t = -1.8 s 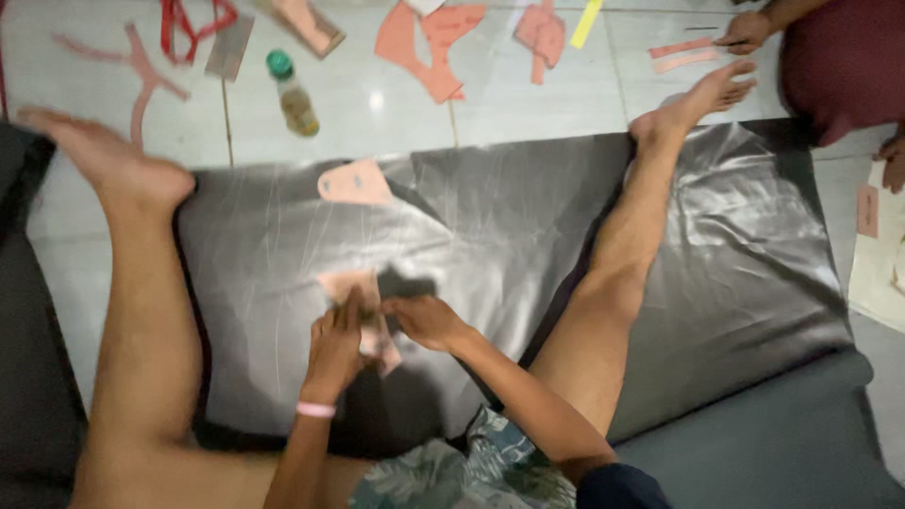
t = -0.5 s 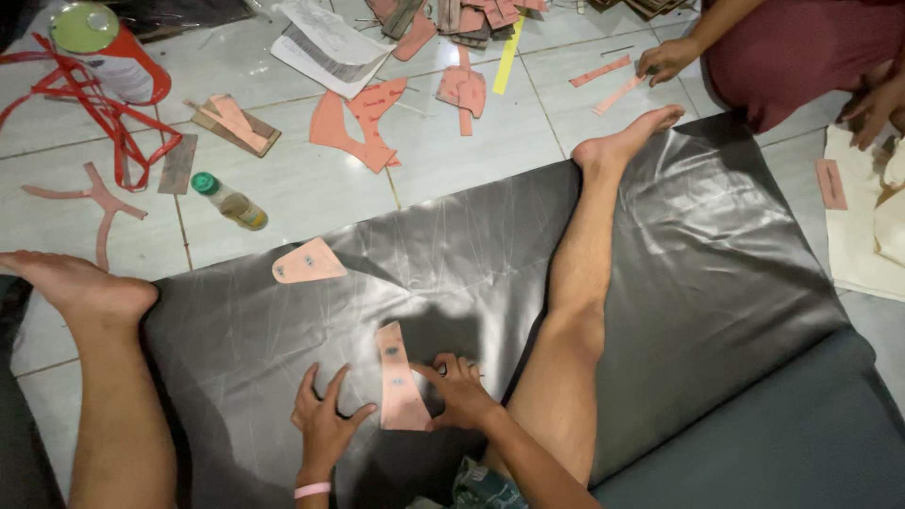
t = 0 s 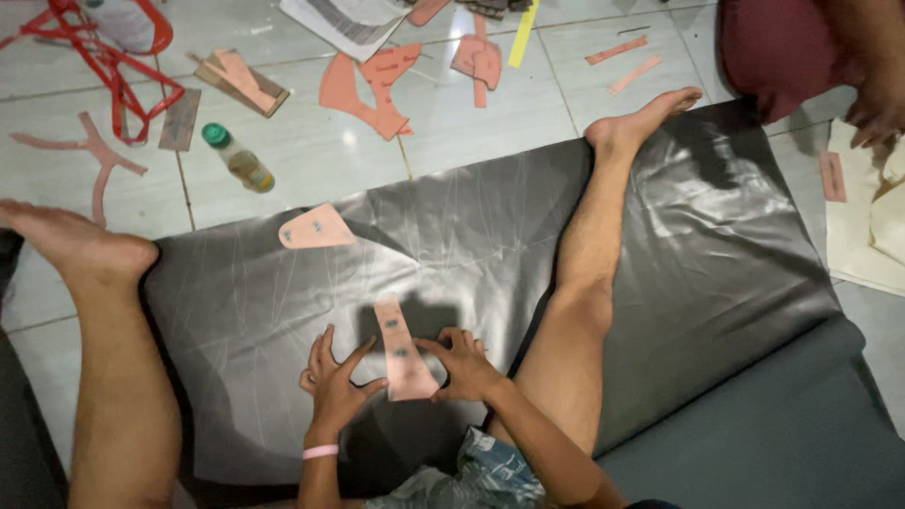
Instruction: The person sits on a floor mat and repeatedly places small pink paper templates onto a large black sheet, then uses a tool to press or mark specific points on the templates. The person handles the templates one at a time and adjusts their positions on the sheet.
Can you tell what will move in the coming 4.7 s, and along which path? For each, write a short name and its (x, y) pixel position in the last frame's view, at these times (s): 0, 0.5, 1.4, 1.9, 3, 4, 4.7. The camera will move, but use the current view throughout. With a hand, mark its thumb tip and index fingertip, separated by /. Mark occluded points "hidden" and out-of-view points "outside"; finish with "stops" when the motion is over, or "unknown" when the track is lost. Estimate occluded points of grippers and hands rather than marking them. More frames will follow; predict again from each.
long tapered pink paper template: (402, 353) (399, 351) (398, 348) (394, 347) (390, 354) (390, 351) (383, 348)
left hand: (391, 384)/(372, 345) (389, 385)/(374, 342) (387, 384)/(374, 342) (384, 383)/(371, 340) (378, 395)/(361, 346) (376, 385)/(347, 335) (345, 363)/(318, 332)
right hand: (436, 404)/(418, 340) (431, 404)/(414, 340) (430, 402)/(412, 339) (430, 401)/(411, 339) (504, 245)/(504, 209) (424, 405)/(407, 340) (419, 399)/(402, 342)

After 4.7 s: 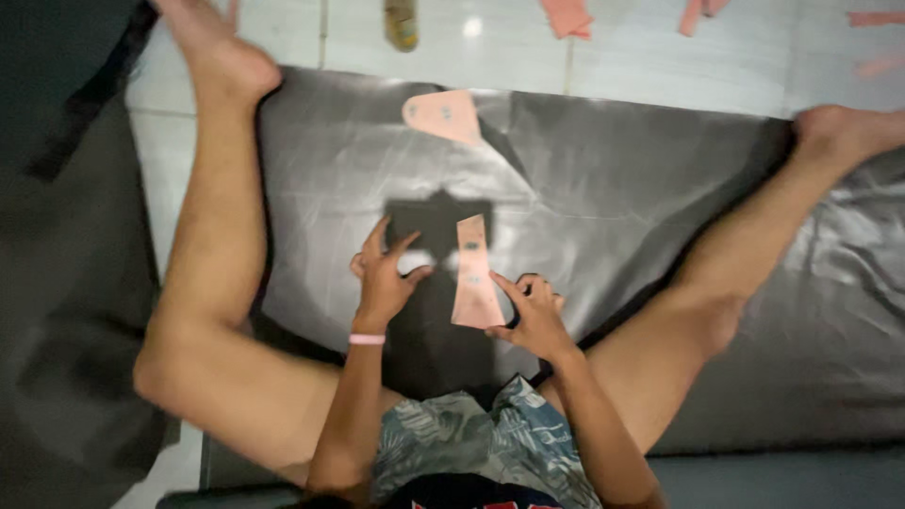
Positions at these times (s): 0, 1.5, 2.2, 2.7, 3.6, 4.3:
long tapered pink paper template: (474, 276) (460, 271) (459, 271) (462, 260) (467, 268) (458, 269)
left hand: (432, 274)/(418, 234) (443, 304)/(438, 251) (443, 317)/(437, 249) (452, 299)/(472, 262) (483, 291)/(482, 269) (446, 282)/(461, 280)
right hand: (489, 338)/(494, 278) (481, 328)/(478, 274) (479, 330)/(477, 275) (489, 266)/(480, 253) (463, 218)/(450, 214) (515, 342)/(501, 331)

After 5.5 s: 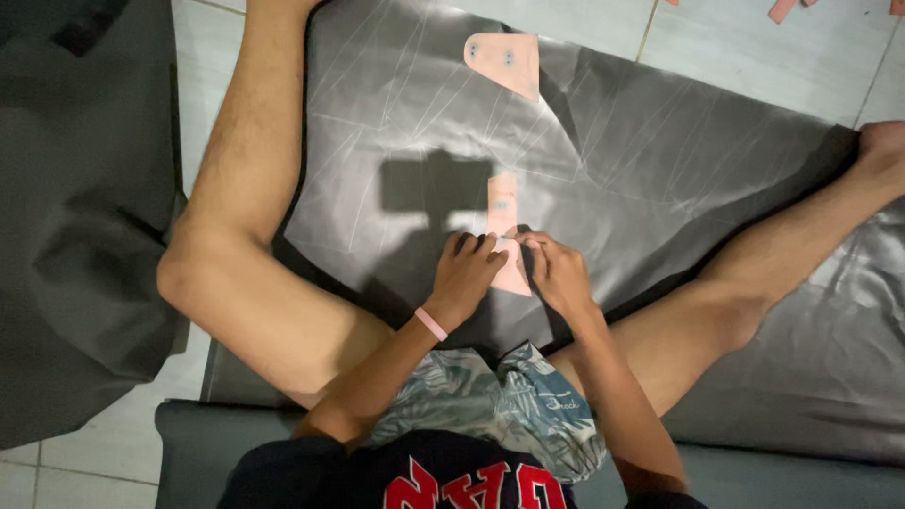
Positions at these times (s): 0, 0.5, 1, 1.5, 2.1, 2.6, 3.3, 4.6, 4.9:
long tapered pink paper template: (505, 236) (498, 245) (512, 270) (524, 293) (540, 248) (525, 218) stops
thin marking pen: (515, 239) (506, 212) hidden hidden hidden hidden hidden hidden hidden
left hand: (483, 275)/(502, 253) (486, 277)/(502, 261) (549, 282)/(578, 258) (556, 307)/(565, 275) (504, 255)/(497, 210) (505, 262)/(501, 205) (507, 265)/(502, 205) (526, 273)/(537, 251) (534, 273)/(537, 254)
right hand: (532, 241)/(522, 240) (530, 217)/(518, 207) (612, 273)/(599, 266) (518, 312)/(537, 292) (531, 309)/(569, 247) (531, 285)/(544, 228) (528, 286)/(540, 229) (534, 283)/(516, 272) (533, 262)/(516, 253)

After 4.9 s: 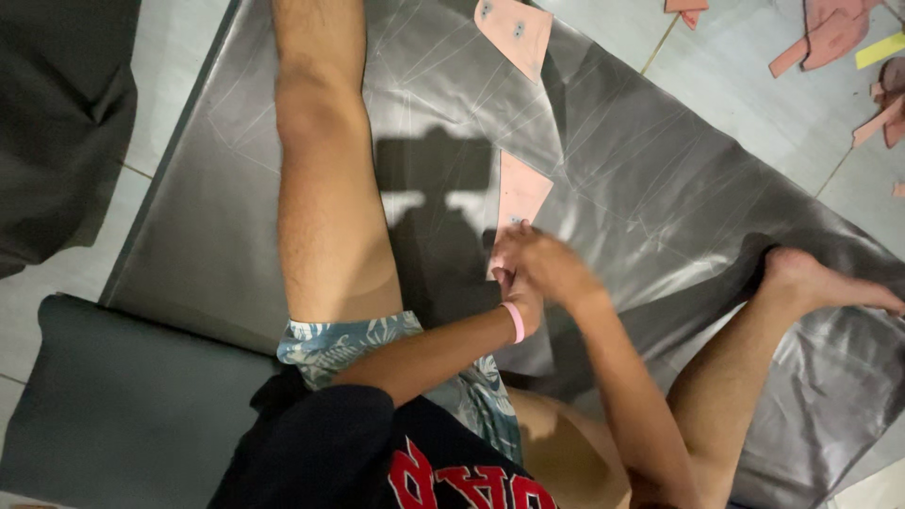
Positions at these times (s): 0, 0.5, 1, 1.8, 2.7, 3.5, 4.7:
long tapered pink paper template: (518, 212) (517, 212) (520, 211) (519, 209) (517, 219) (554, 256) (552, 250)
thin marking pen: hidden hidden (531, 240) (522, 251) (562, 247) hidden hidden
left hand: (509, 274)/(517, 255) (523, 252)/(526, 232) (509, 237)/(525, 218) (498, 238)/(526, 200) (503, 252)/(524, 241) (520, 269)/(543, 223) (527, 272)/(549, 222)
right hand: (514, 265)/(499, 251) (547, 176)/(534, 166) (546, 263)/(536, 243) (545, 261)/(535, 254) (596, 252)/(583, 244) (543, 312)/(572, 267) (538, 306)/(566, 266)

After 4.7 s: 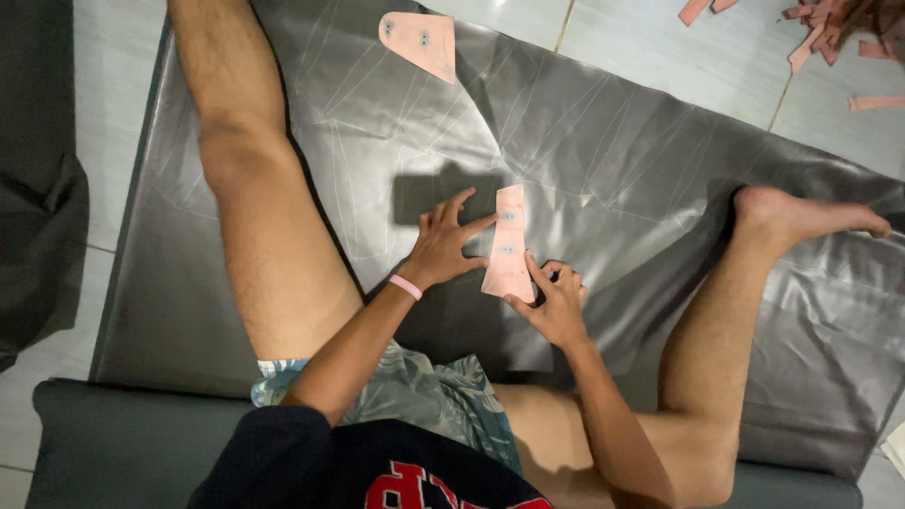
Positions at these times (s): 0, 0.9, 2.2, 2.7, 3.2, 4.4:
long tapered pink paper template: (508, 246) (512, 233) (513, 239) (514, 237) (514, 237) (557, 250)
thin marking pen: hidden hidden (500, 292) (545, 254) (518, 238) hidden
left hand: (487, 273)/(497, 220) (500, 284)/(521, 262) (490, 259)/(512, 255) (493, 267)/(511, 256) (493, 268)/(507, 259) (529, 284)/(526, 243)
right hand: (508, 303)/(527, 258) (506, 282)/(493, 274) (524, 313)/(508, 298) (566, 264)/(556, 257) (538, 241)/(527, 236) (553, 299)/(583, 252)

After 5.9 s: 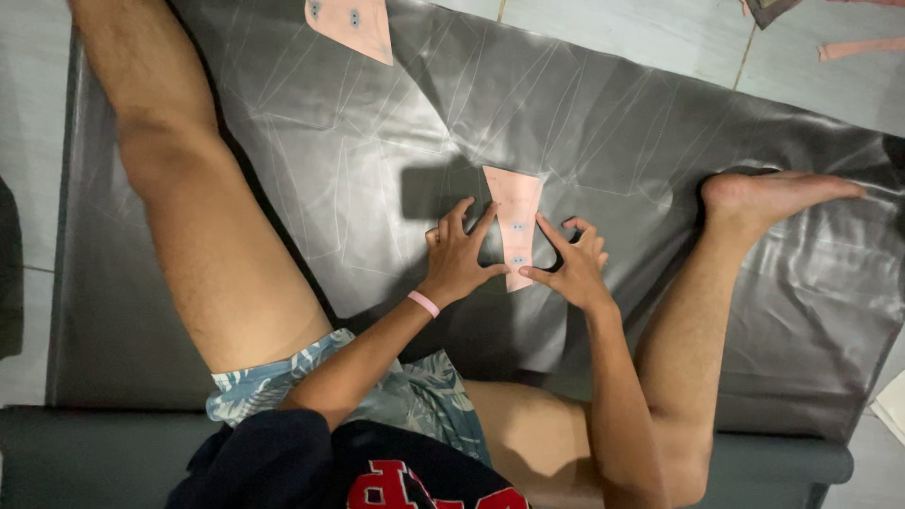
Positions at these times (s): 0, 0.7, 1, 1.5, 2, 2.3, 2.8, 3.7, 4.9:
long tapered pink paper template: (516, 225) (520, 217) (523, 216) (517, 219) (524, 227) (524, 225) (522, 226) (525, 231) (543, 247)
thin marking pen: hidden hidden hidden hidden hidden (545, 290) (535, 261) (540, 230) hidden
left hand: (510, 273)/(494, 206) (517, 260)/(529, 241) (535, 287)/(543, 273) (531, 265)/(533, 239) (520, 261)/(527, 239) (524, 254)/(528, 233) (519, 265)/(532, 218) (516, 271)/(530, 202) (540, 251)/(538, 237)
right hand: (521, 278)/(539, 224) (523, 279)/(514, 276) (526, 280)/(513, 277) (520, 169)/(510, 165) (572, 232)/(561, 209) (562, 305)/(551, 297) (565, 274)/(553, 266) (561, 230)/(552, 225) (574, 295)/(593, 259)

